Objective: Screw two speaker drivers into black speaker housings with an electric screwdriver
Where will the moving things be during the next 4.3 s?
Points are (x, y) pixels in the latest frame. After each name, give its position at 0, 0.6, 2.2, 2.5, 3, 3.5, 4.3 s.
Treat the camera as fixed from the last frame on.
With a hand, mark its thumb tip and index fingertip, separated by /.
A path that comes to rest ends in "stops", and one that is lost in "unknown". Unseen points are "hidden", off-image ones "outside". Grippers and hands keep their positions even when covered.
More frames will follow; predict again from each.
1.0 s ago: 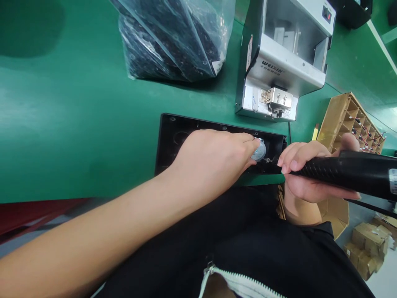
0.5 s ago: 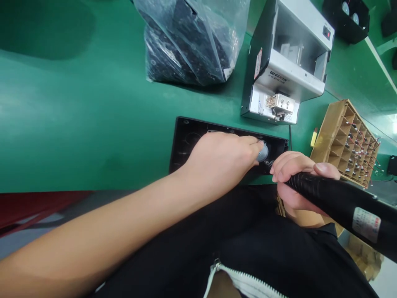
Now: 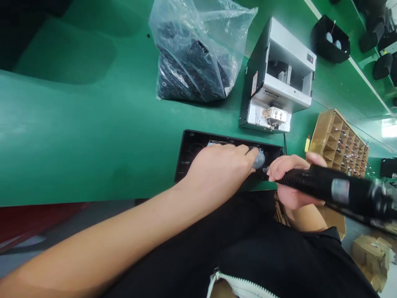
black electric screwdriver: (333, 162) (344, 107) (306, 139) (318, 139) (336, 175) (333, 179) (315, 138)
left hand: (247, 165)/(249, 157) (243, 178)/(236, 175) (238, 177)/(236, 182) (244, 180)/(239, 180) (245, 162)/(247, 163) (247, 166)/(244, 168) (233, 175)/(233, 142)

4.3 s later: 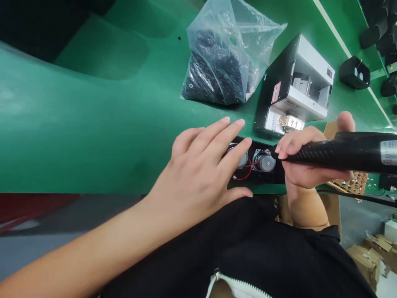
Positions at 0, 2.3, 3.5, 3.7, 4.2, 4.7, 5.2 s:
black electric screwdriver: (341, 152) (383, 126) (331, 184) (329, 187) (328, 182) (329, 183) (327, 192)
right hand: (370, 187)/(334, 122) outside/(375, 86) (342, 193)/(330, 148) (337, 214)/(341, 161) (347, 219)/(334, 160) (355, 217)/(328, 156) (357, 233)/(347, 169)

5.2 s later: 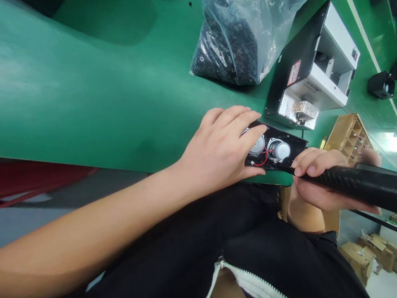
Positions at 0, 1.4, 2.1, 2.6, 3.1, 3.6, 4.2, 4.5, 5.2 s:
black electric screwdriver: (347, 180) (345, 178) (345, 177) (343, 215) (354, 220) outside outside outside (359, 130)
left hand: (255, 164)/(265, 131) (256, 165)/(265, 131) (256, 165)/(265, 131) (258, 165)/(263, 135) (255, 164)/(263, 135) (254, 145)/(259, 143) (255, 149)/(260, 145) (255, 148)/(261, 145) (261, 149)/(258, 149)
right hand: (379, 225)/(375, 155) (362, 188)/(331, 138) (376, 223)/(370, 150) (283, 196)/(317, 194) (330, 238)/(341, 175) outside outside outside (311, 142)/(337, 98)

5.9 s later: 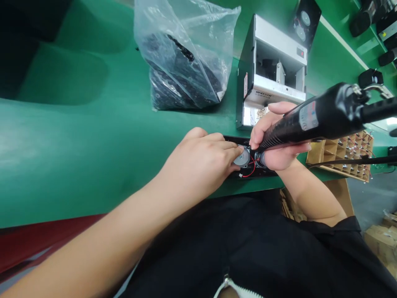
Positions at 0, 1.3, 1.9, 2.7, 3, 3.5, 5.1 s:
black electric screwdriver: hidden (351, 111) (348, 89) (310, 170) (303, 169) (299, 170) hidden
black speaker housing with two drivers: (247, 158) (247, 160) (248, 158) (248, 157) (248, 158) (248, 157) (254, 164)
left hand: (233, 162)/(236, 161) (235, 163)/(236, 161) (234, 163)/(239, 156) (235, 164)/(236, 163) (235, 164)/(235, 163) (237, 163)/(237, 163) (245, 182)/(230, 135)

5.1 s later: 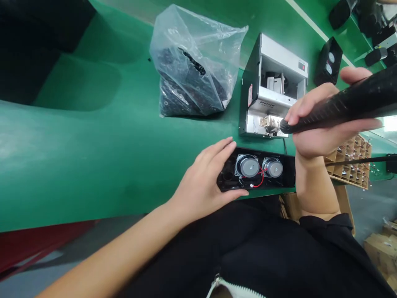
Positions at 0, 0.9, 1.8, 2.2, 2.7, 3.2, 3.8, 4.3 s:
black electric screwdriver: hidden (308, 167) (313, 192) (315, 186) (306, 175) (291, 141) (299, 146) (302, 147)
left hand: (246, 187)/(234, 142) (244, 183)/(243, 161) (242, 175)/(242, 180) (242, 171)/(239, 178) (245, 174)/(243, 164) (245, 193)/(234, 142) (246, 194)/(234, 141) (247, 190)/(236, 140)

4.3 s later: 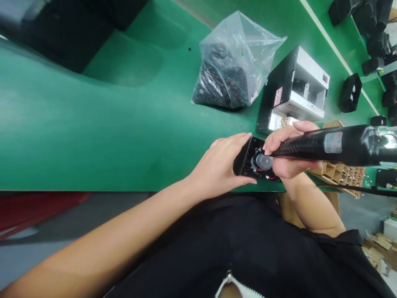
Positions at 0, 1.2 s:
black electric screwdriver: (326, 146) (362, 117)
right hand: (316, 168)/(285, 123) (387, 123)/(359, 73)

